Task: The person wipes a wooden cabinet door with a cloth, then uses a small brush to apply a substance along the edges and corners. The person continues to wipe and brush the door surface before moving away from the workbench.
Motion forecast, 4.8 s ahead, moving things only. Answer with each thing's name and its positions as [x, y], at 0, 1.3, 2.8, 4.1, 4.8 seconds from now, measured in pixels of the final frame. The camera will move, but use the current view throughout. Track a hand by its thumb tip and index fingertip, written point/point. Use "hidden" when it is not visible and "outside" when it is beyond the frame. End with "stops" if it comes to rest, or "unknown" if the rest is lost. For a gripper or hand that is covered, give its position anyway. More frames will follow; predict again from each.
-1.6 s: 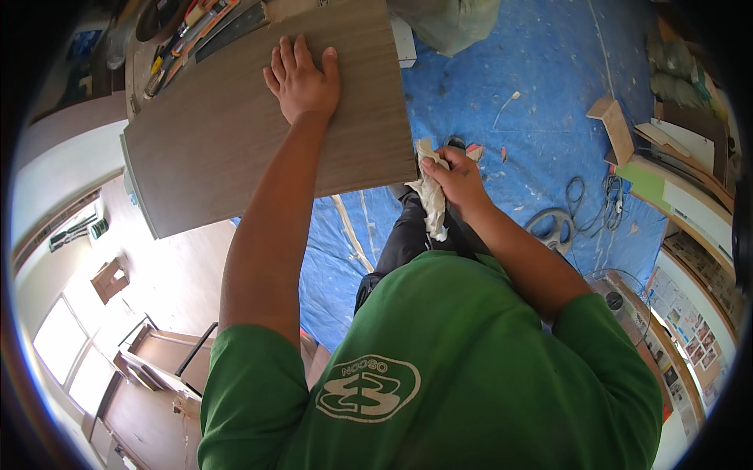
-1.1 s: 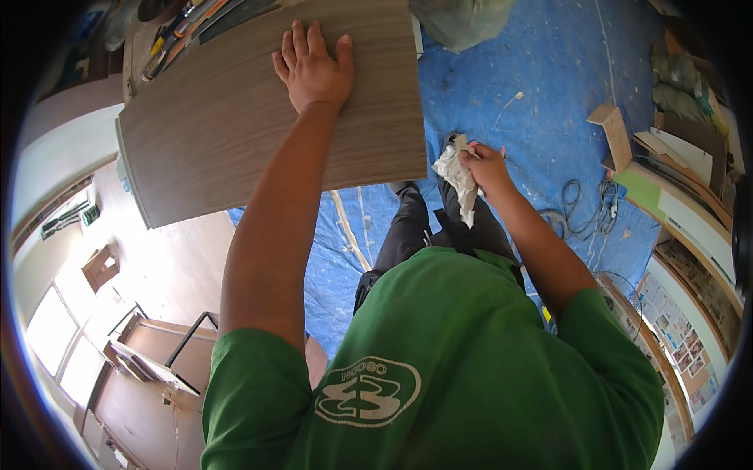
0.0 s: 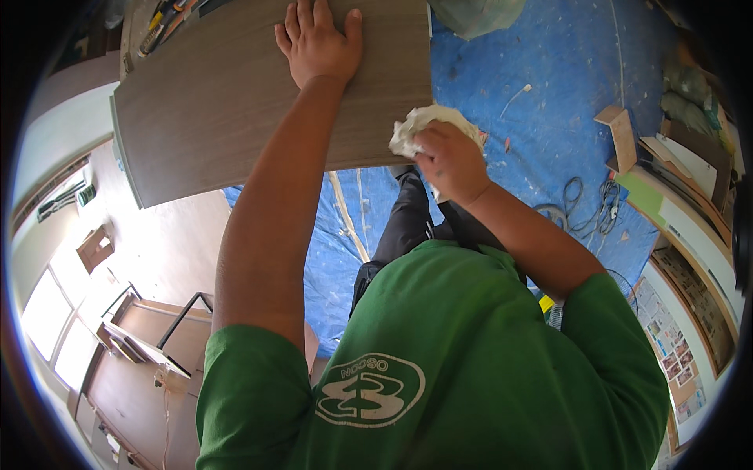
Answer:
white cloth rag: [426, 127] [432, 130] [412, 11] [413, 6] [426, 23]
right hand: [420, 151]/[417, 141] [431, 109]/[432, 106] outside outside outside

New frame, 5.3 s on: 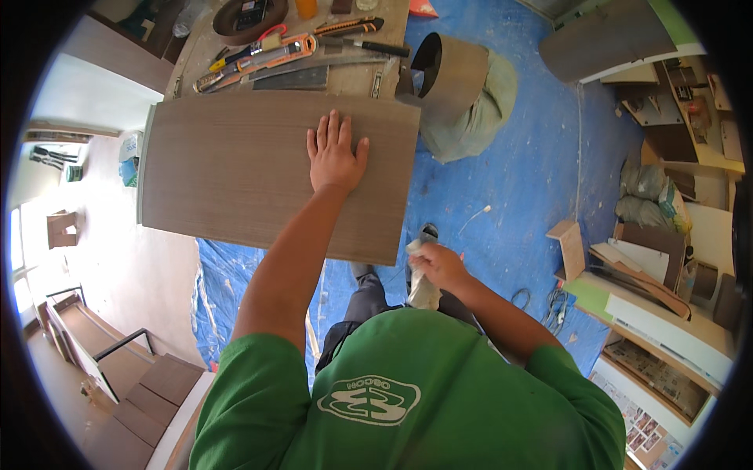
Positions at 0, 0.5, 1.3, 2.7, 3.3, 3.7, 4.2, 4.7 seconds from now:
white cloth rag: [421, 280] [508, 164] outside [399, 3] stops
metal file with black handle and pale tip: [362, 45] [362, 45] [362, 45] [432, 45] [428, 84] [428, 90] [438, 92] [442, 89]
left hand: [364, 140]/[346, 118] [342, 141]/[317, 124] [337, 147]/[309, 133] unknown
right hand: [415, 251]/[422, 251] [514, 159]/[517, 172] outside [449, 57]/[439, 56] [437, 90]/[438, 89] [439, 92]/[416, 87] [445, 92]/[426, 93] [449, 88]/[431, 90]

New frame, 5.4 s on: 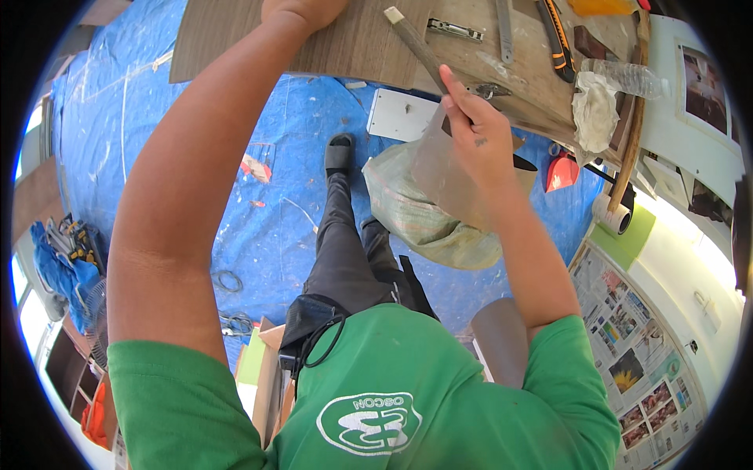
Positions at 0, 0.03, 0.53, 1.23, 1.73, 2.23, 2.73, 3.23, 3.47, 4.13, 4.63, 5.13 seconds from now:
metal file with black handle and pale tip: [448, 92] [454, 96] [455, 85] [453, 126] [438, 106] [428, 89] [431, 92] [436, 115] [426, 81] [437, 99] [439, 100] [445, 111]
right hand: [444, 105]/[446, 68] [447, 113]/[447, 77] [453, 97]/[454, 67] [447, 133]/[441, 94] [437, 116]/[431, 76] [428, 98]/[417, 60] [431, 102]/[420, 64] [434, 118]/[422, 79] [426, 93]/[413, 54] [408, 66]/[416, 81] [409, 75]/[417, 85] [445, 119]/[442, 83]

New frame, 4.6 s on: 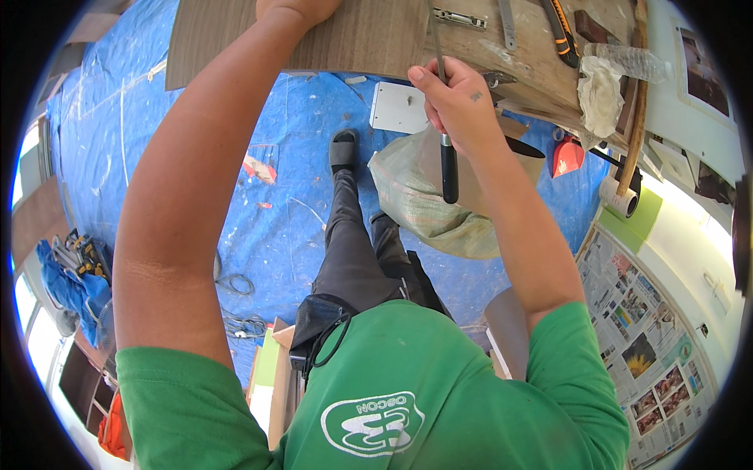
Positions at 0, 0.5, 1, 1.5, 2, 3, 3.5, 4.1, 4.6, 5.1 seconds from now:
metal file with black handle and pale tip: [444, 94] [451, 105] [447, 108] [436, 88] [436, 89] [478, 121] [504, 174] [451, 145] [418, 126] [417, 111]
right hand: [412, 70]/[420, 80] [452, 113]/[446, 76] [443, 109]/[435, 71] [436, 98]/[429, 60] [430, 100]/[427, 59] [470, 102]/[476, 69] [502, 159]/[514, 134] [444, 148]/[458, 104] [418, 137]/[425, 89] [411, 121]/[424, 74]

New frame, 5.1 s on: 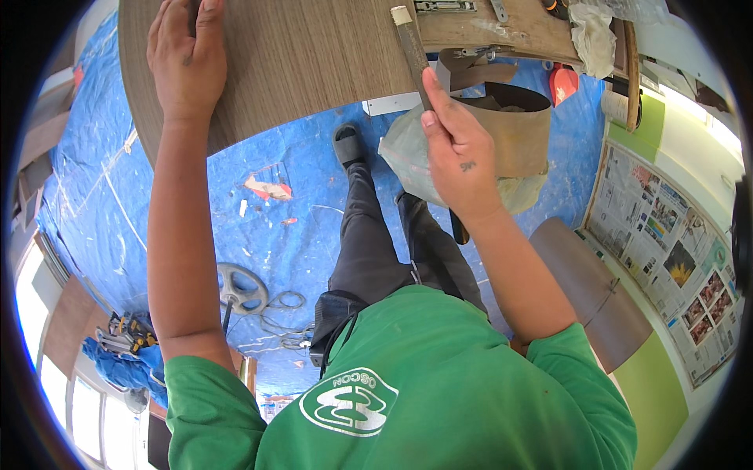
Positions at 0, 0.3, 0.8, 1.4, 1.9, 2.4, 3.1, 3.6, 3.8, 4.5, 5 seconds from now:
metal file with black handle and pale tip: [432, 117] [423, 135] [429, 120] [375, 173] [524, 143] [450, 156] [372, 145] [350, 152] [386, 129] [355, 155] [398, 145]
left hand: outside outside [209, 0]/outside [220, 0]/outside [440, 168]/[463, 119] [340, 163]/[334, 105] [289, 175]/[258, 129] [292, 175]/[258, 130] unknown
right hand: [428, 127]/[428, 78] [417, 146]/[416, 99] [421, 133]/[422, 84] [383, 176]/[372, 131] [525, 124]/[526, 102] [447, 148]/[443, 143] [371, 135]/[381, 141] [340, 145]/[352, 147] [374, 129]/[382, 137] [354, 134]/[351, 148] [396, 110]/[389, 125]

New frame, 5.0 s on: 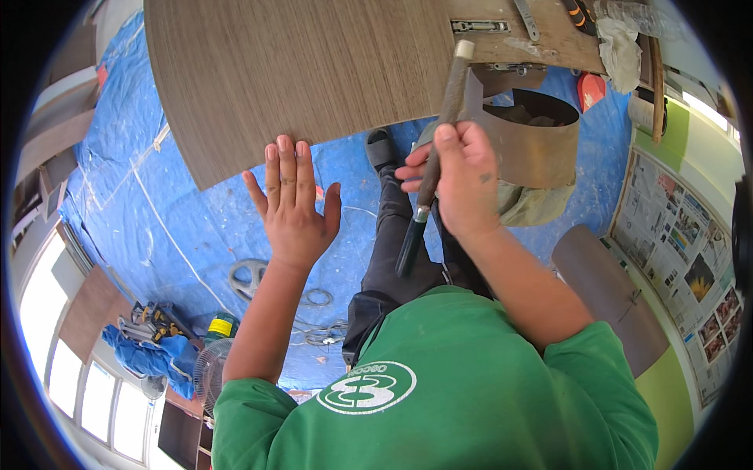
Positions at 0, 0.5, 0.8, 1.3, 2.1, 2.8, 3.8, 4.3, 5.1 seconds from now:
metal file with black handle and pale tip: [435, 161] [530, 174] [557, 175] [528, 154] [523, 152] [484, 98] [489, 119] [488, 120] [481, 100]
right hand: [434, 128]/[426, 141] [551, 142]/[537, 146] [573, 151]/[558, 148] [522, 144]/[527, 106] [512, 148]/[512, 111] [485, 105]/[468, 70] [484, 117]/[465, 85] [483, 120]/[467, 87] [477, 100]/[463, 64]

